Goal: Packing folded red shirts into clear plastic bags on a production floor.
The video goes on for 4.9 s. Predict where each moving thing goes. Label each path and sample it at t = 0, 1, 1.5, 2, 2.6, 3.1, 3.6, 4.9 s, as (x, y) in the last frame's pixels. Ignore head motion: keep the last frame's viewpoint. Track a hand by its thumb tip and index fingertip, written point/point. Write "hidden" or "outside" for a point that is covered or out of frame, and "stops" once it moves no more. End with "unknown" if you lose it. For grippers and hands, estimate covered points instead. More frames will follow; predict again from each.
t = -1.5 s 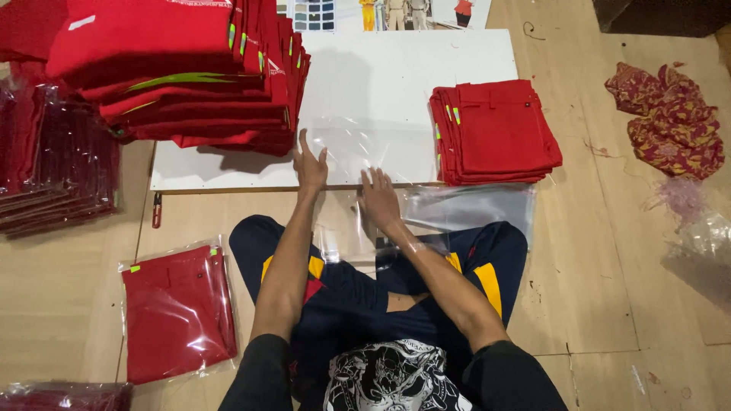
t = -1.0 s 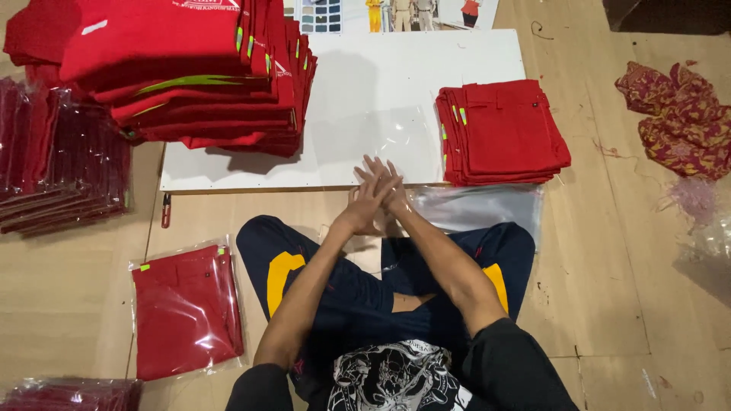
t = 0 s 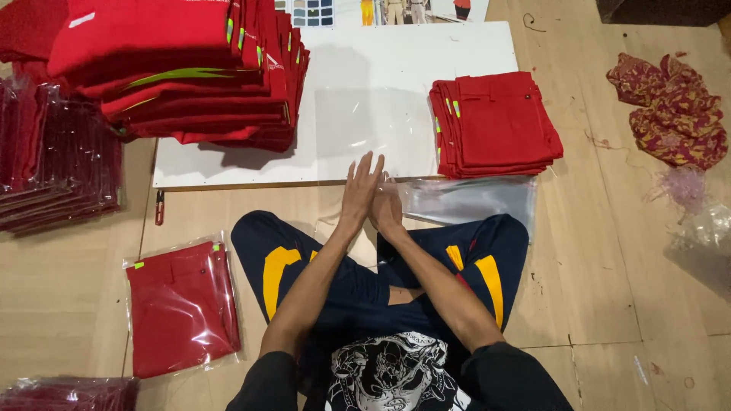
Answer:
clear plastic bag: (370, 143) (362, 151) (362, 151) (362, 151) (362, 151) (362, 151) (362, 151) (348, 149)
folded red garment: (506, 118) (506, 118) (515, 134) (493, 148) (449, 160) (419, 182) (403, 178) (419, 170)
left hand: (368, 182)/(383, 155) (459, 177)/(450, 168) (489, 161)/(467, 177) (452, 166)/(437, 170) (427, 164)/(404, 144) (391, 183)/(382, 157) (388, 196)/(364, 144) (365, 187)/(370, 176)
right hand: (369, 205)/(370, 186) (490, 172)/(485, 180) (484, 177)/(481, 185) (515, 173)/(517, 184) (509, 173)/(494, 192) (446, 204)/(454, 191) (430, 188)/(439, 144) (425, 190)/(422, 172)

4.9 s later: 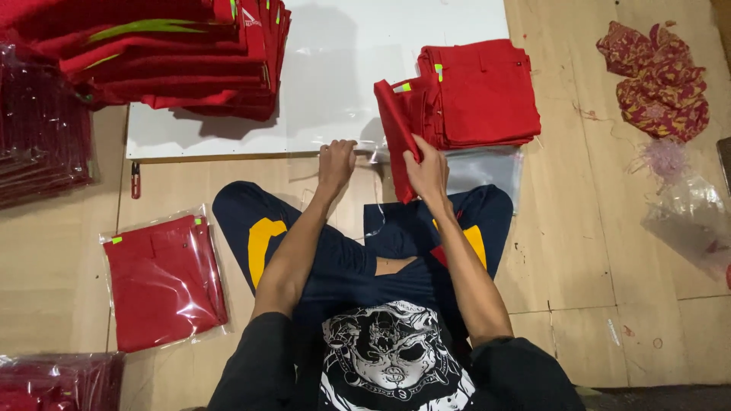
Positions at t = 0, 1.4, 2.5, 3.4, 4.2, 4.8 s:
clear plastic bag: (333, 114) (369, 102) (360, 102) (366, 106) stops
folded red garment: (405, 131) (387, 159) (383, 146) (383, 148) (385, 137) (385, 128)
left hand: (351, 153)/(356, 142) (379, 120)/(384, 112) (394, 139)/(402, 130) (373, 175)/(354, 156) (347, 158)/(333, 131) (398, 142)/(413, 119)
right hand: (412, 154)/(409, 135) (391, 180)/(386, 169) (387, 169)/(387, 161) (385, 157)/(386, 147) (385, 155)/(386, 145) (387, 159)/(389, 153)

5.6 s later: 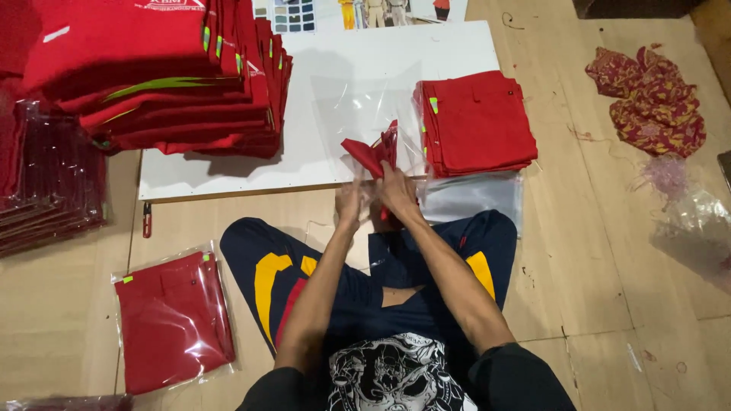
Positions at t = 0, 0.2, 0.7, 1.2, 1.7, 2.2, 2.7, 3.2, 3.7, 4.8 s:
clear plastic bag: (365, 131) (364, 133) (365, 144) (367, 149) (367, 151) (371, 153) (367, 155) (366, 156) (362, 149) (361, 152)
folded red garment: (378, 160) (377, 161) (378, 169) (384, 180) (382, 177) (377, 173) (376, 169) (366, 153) (364, 137) (360, 138)
left hand: (359, 180)/(346, 187) (354, 186)/(351, 193) (354, 186)/(354, 191) (330, 189)/(331, 191) (338, 193)/(334, 193) (337, 192)/(331, 191) (341, 193)/(333, 189) (340, 197)/(330, 192) (340, 203)/(328, 190) (346, 210)/(341, 203)
right hand: (378, 181)/(382, 162) (377, 179)/(381, 162) (362, 173)/(395, 155) (391, 173)/(400, 148) (349, 197)/(360, 178) (372, 199)/(368, 195) (389, 190)/(397, 196) (375, 180)/(383, 182) (380, 168)/(375, 168) (385, 189)/(379, 189)

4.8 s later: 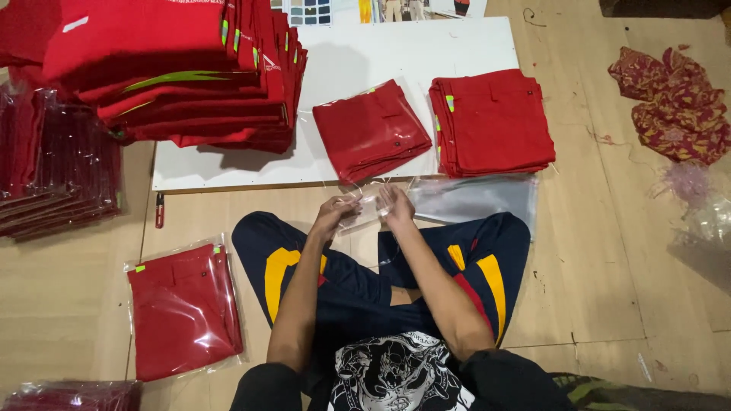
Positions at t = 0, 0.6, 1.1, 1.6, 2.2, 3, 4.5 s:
clear plastic bag: (372, 146) (376, 152) (359, 134) (365, 141) (364, 153) (371, 151) (362, 151)
folded red garment: (371, 131) (374, 143) (359, 122) (363, 130) (363, 138) stops
left hand: (355, 204)/(351, 197) (357, 172)/(350, 154) (361, 207)/(363, 205) (363, 223)/(359, 238) (334, 175)/(322, 160) (329, 170)/(320, 157) (319, 203)/(313, 194)
right hand: (396, 184)/(390, 184) (388, 180)/(392, 172) (357, 199)/(358, 193) (373, 196)/(371, 182) (391, 181)/(399, 156) (393, 180)/(408, 159) (321, 218)/(315, 213)

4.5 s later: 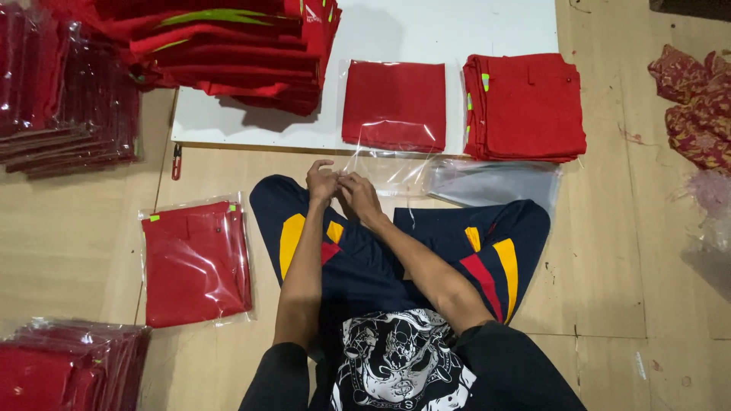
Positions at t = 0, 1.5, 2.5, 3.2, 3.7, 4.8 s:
left hand: (338, 173)/(333, 163) (343, 175)/(331, 152) (347, 172)/(343, 184) (344, 176)/(346, 179) (339, 176)/(343, 181) (337, 175)/(338, 174)
right hand: (341, 189)/(335, 183) (344, 186)/(343, 187) (347, 183)/(349, 182) (349, 183)/(350, 183) (344, 185)/(345, 185) (373, 182)/(372, 183)

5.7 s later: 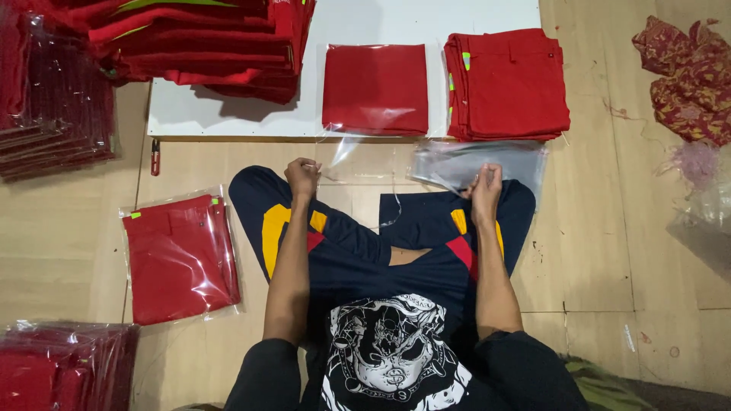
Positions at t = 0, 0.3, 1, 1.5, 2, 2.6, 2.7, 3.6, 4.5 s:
left hand: (320, 165)/(315, 164) (318, 165)/(313, 164) (315, 163)/(307, 155) (305, 172)/(305, 154) (316, 165)/(321, 141) (320, 149)/(323, 143) stops
right hand: (486, 165)/(482, 167) (460, 179)/(472, 182) (395, 210)/(395, 197) (416, 196)/(416, 197) (443, 156)/(446, 140) (458, 156)/(449, 147) (450, 151)/(447, 155) (438, 152)/(431, 144) (435, 163)/(426, 141)

